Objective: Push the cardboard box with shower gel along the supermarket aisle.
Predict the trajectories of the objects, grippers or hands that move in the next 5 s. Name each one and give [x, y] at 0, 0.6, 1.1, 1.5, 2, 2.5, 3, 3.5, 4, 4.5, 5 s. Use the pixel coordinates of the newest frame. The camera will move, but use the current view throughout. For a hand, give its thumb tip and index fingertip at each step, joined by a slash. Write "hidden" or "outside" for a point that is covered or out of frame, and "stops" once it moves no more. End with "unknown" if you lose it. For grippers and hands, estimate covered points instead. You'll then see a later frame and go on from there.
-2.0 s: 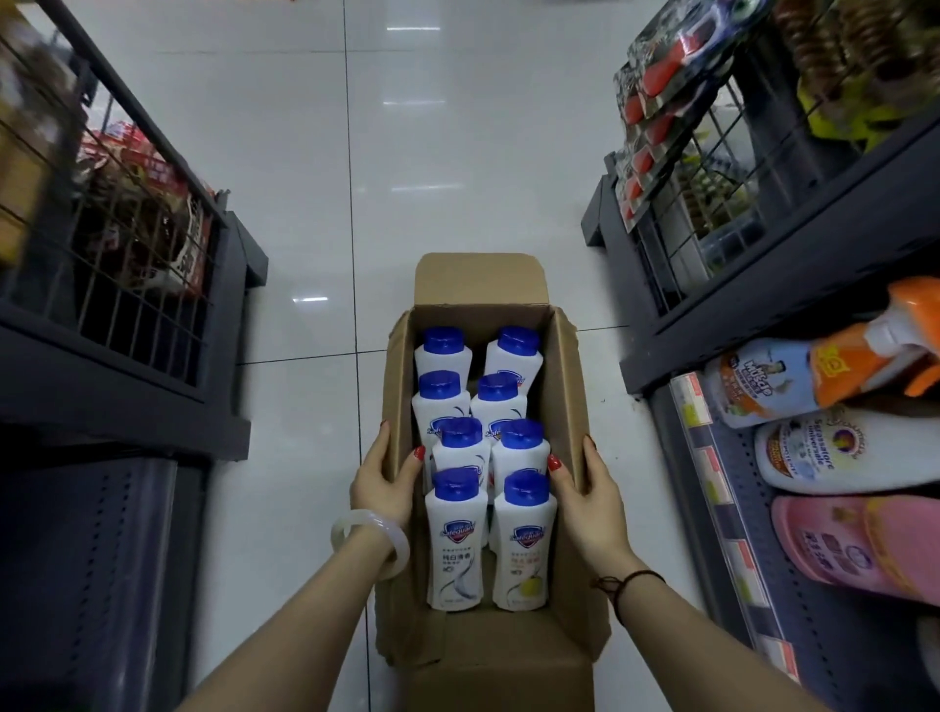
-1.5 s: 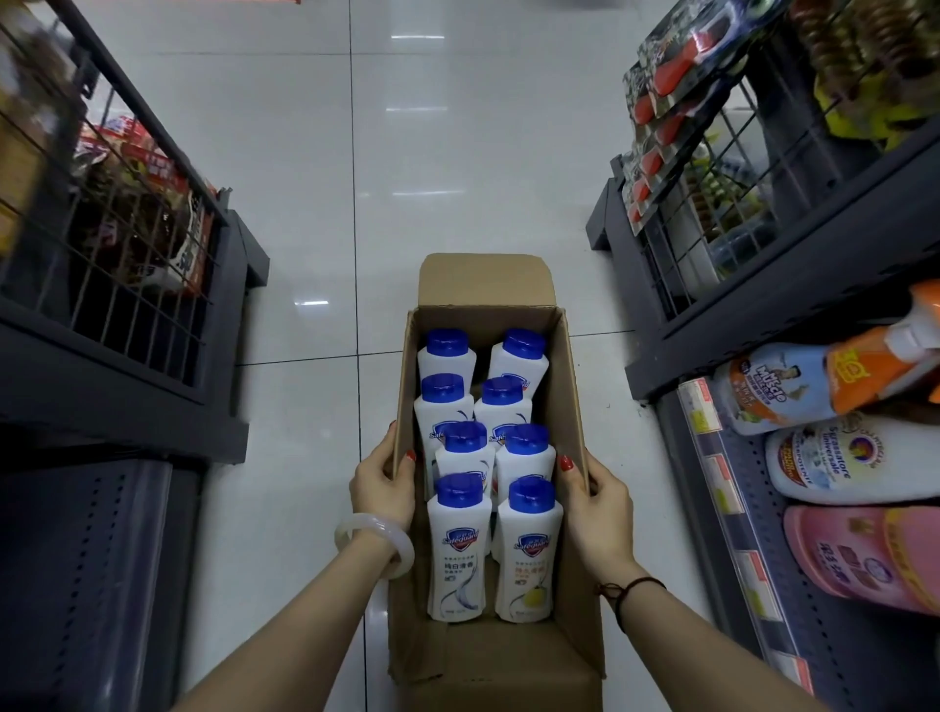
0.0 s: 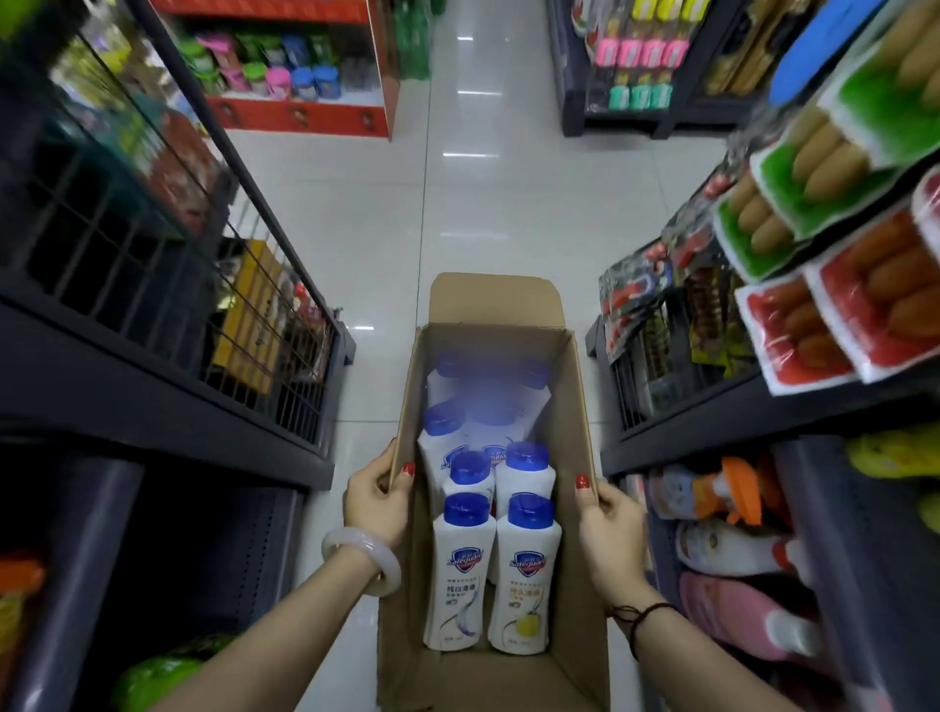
open cardboard box: [493, 514] [479, 249] [474, 32] outside outside outside outside outside outside outside outside
white shower gel bottle with blue swirl: [460, 573] [430, 248] outside outside outside outside outside outside outside outside outside
white shower gel bottle with lemon label: [524, 574] [511, 265] [505, 4] outside outside outside outside outside outside outside outside
white shower gel bottle with pink flower: [468, 479] [447, 183] outside outside outside outside outside outside outside outside outside
white shower gel bottle with lemon label: [524, 476] [517, 187] outside outside outside outside outside outside outside outside outside
left hand: [406, 467]/[407, 433] [376, 151]/[379, 133] outside outside outside outside outside outside outside outside outside
right hand: [579, 480]/[569, 508] [587, 172]/[593, 178] outside outside outside outside outside outside outside outside outside

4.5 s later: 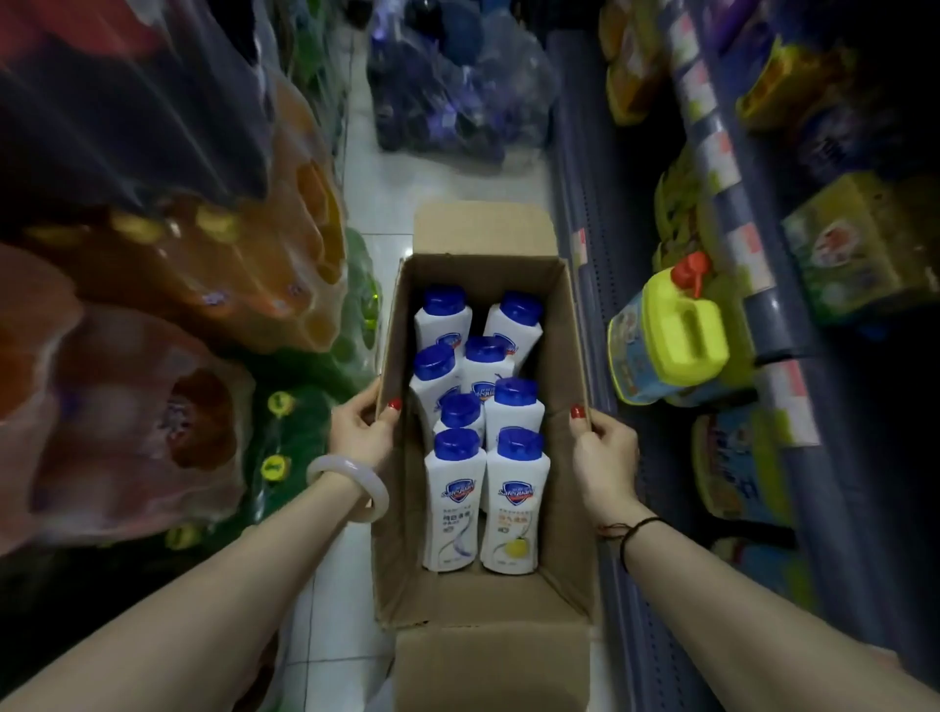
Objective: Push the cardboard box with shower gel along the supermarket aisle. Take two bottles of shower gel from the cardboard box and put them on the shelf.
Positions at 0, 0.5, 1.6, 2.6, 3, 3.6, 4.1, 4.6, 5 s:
open cardboard box: [485, 448] [483, 427] [474, 430] stops
white shower gel bottle with blue swirl: [454, 501] [462, 473] [453, 474] [448, 478] [450, 480] [444, 464] [466, 391] hidden hidden
white shower gel bottle with lemon label: [514, 502] [508, 480] [500, 479] [494, 485] [492, 490] [491, 479] [555, 428] hidden hidden
left hand: [392, 403]/[379, 373] [418, 388]/[413, 366] [463, 402]/[442, 373] [465, 464]/[440, 453] [469, 470]/[443, 456] [461, 461]/[440, 447] [493, 381]/[462, 334] unknown
right hand: [578, 408]/[565, 423] [560, 400]/[547, 408] [520, 433]/[535, 407] [487, 463]/[504, 434] [481, 483]/[505, 453] [473, 470]/[502, 451] [538, 406]/[571, 369] unknown

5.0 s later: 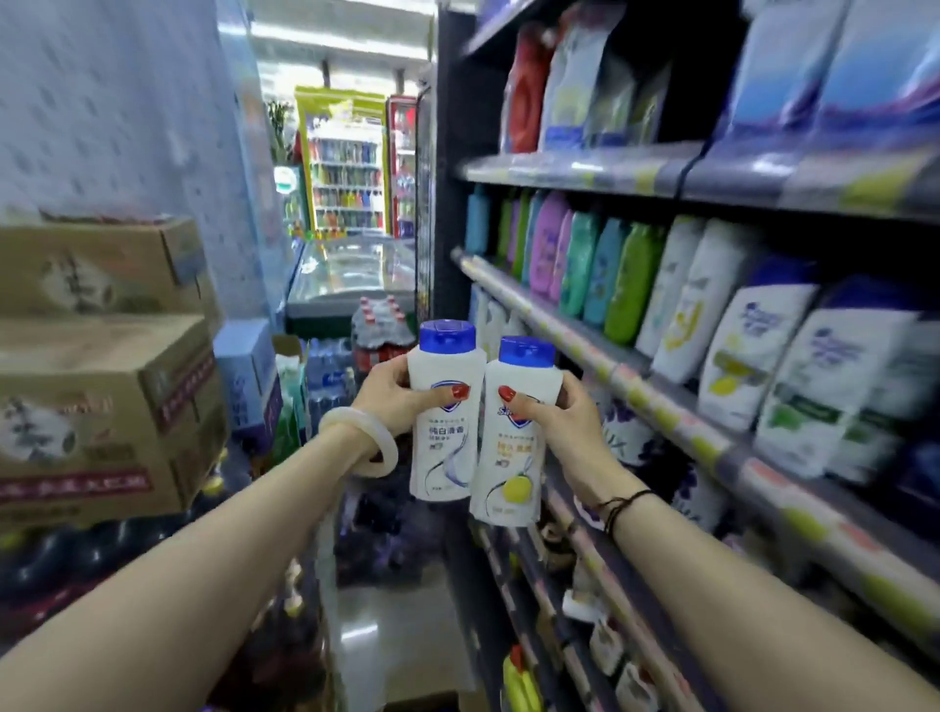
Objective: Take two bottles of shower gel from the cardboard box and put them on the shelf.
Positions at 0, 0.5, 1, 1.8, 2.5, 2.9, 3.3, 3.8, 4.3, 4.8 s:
white shower gel bottle with blue swirl: [445, 413] [583, 319] outside hidden hidden hidden hidden hidden hidden hidden
white shower gel bottle with lemon label: [515, 433] [722, 361] outside hidden hidden hidden hidden hidden hidden hidden
left hand: [463, 393]/[453, 367] [614, 281]/[606, 249] outside unknown
right hand: [502, 398]/[521, 378] [703, 289]/[740, 260] outside unknown

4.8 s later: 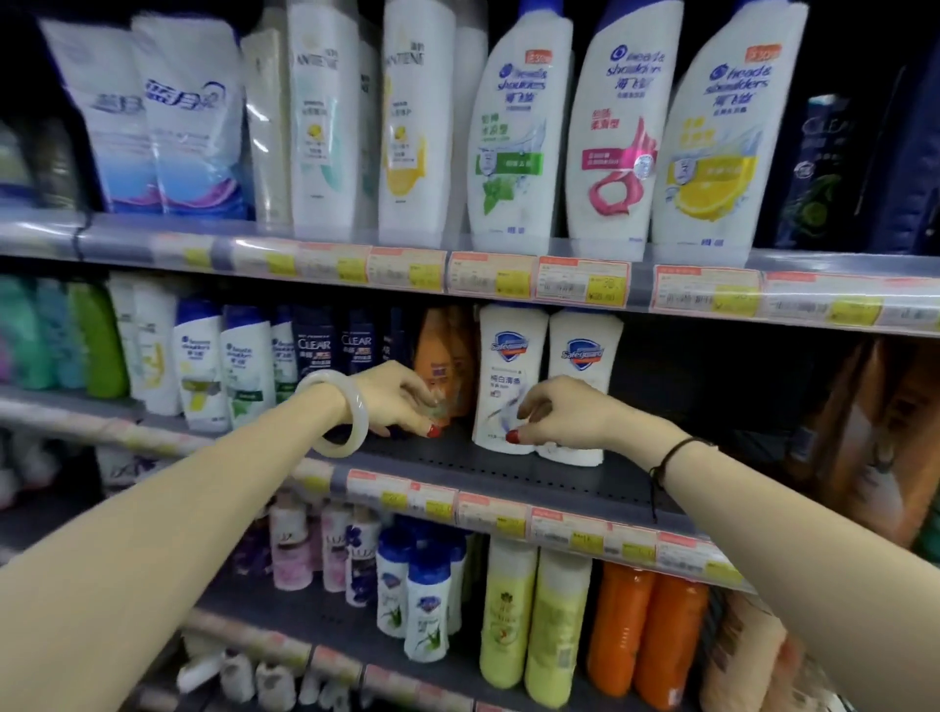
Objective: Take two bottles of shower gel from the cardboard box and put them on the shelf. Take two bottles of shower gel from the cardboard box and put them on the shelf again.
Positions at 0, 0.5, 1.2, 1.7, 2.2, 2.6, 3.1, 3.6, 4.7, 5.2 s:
left hand: [438, 427]/[438, 406] [208, 484]/[206, 463] outside outside outside outside outside outside outside outside
right hand: [508, 435]/[516, 418] [246, 472]/[256, 446] outside outside outside outside outside outside outside outside

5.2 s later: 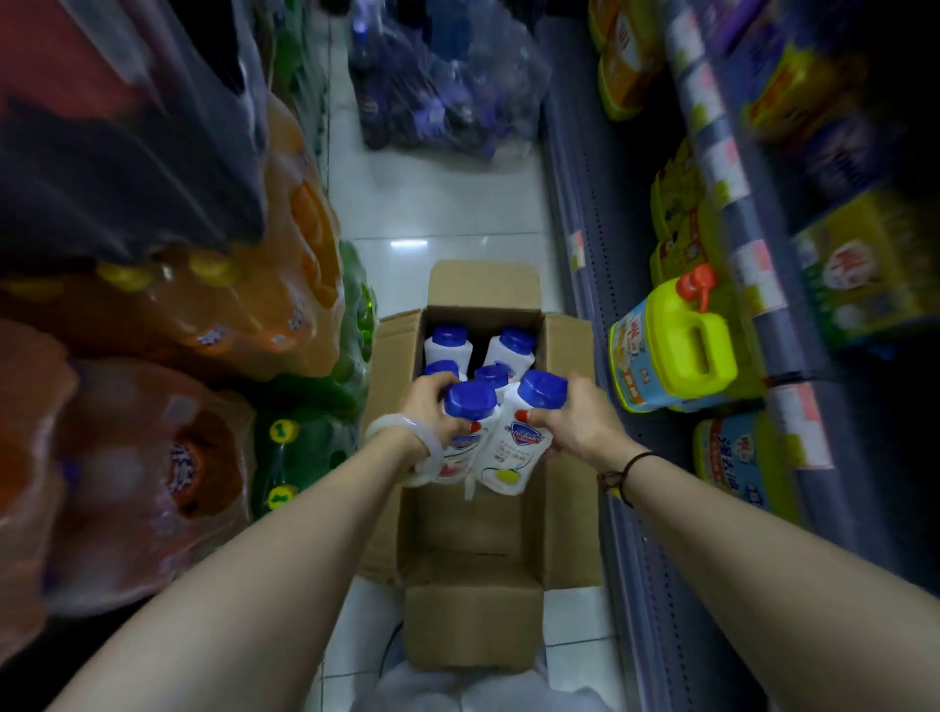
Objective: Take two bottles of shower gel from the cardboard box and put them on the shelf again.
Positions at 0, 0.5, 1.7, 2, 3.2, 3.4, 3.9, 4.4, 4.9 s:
white shower gel bottle with pink flower: [463, 433] [500, 218] hidden hidden hidden hidden hidden hidden hidden
white shower gel bottle with lemon label: [521, 433] [690, 278] hidden hidden hidden hidden hidden hidden hidden
left hand: [476, 424]/[462, 379] [569, 147]/[539, 58] unknown
right hand: [517, 413]/[536, 397] [711, 211]/[753, 164] unknown

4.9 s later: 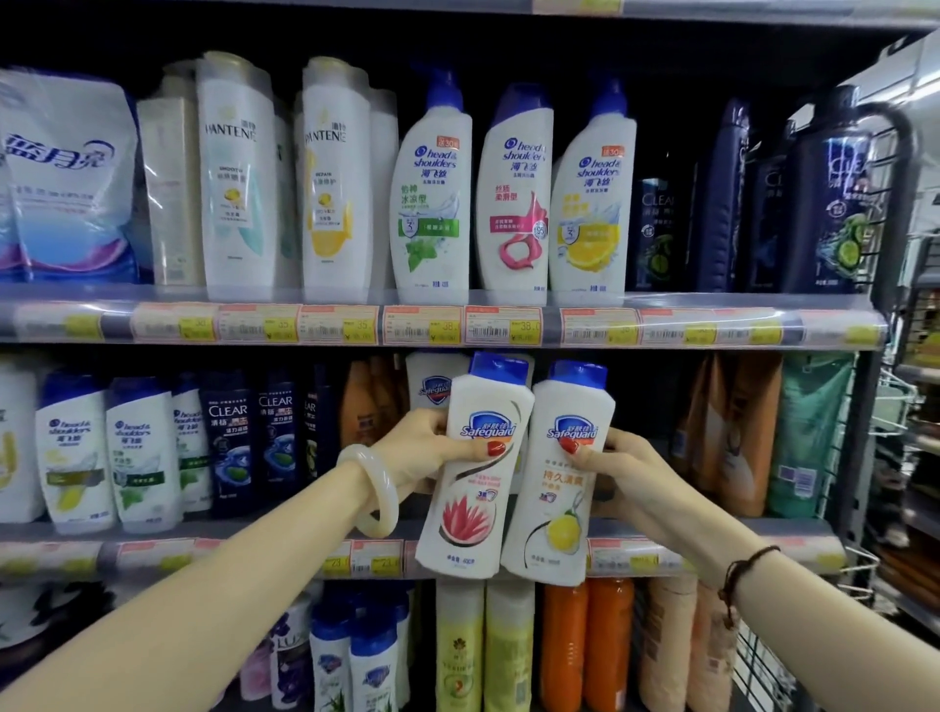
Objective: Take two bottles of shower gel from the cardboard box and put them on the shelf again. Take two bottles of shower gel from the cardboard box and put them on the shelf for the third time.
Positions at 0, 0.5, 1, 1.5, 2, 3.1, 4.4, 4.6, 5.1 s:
white shower gel bottle with pink flower: [476, 467] [449, 428] [431, 434] [432, 433] [432, 429] [427, 425] hidden hidden hidden
white shower gel bottle with lemon label: [560, 473] [521, 431] [501, 432] [504, 431] [499, 427] [497, 416] hidden hidden hidden
left hand: [495, 450]/[492, 437] [467, 401]/[463, 394] [442, 425]/[446, 410] [433, 470]/[434, 427] [432, 464]/[431, 421] [219, 540]/[221, 509] outside outside outside
right hand: [559, 450]/[553, 441] [519, 399]/[517, 396] [497, 428]/[498, 399] [507, 459]/[507, 421] [504, 451]/[502, 416] [277, 527]/[277, 504] outside outside outside

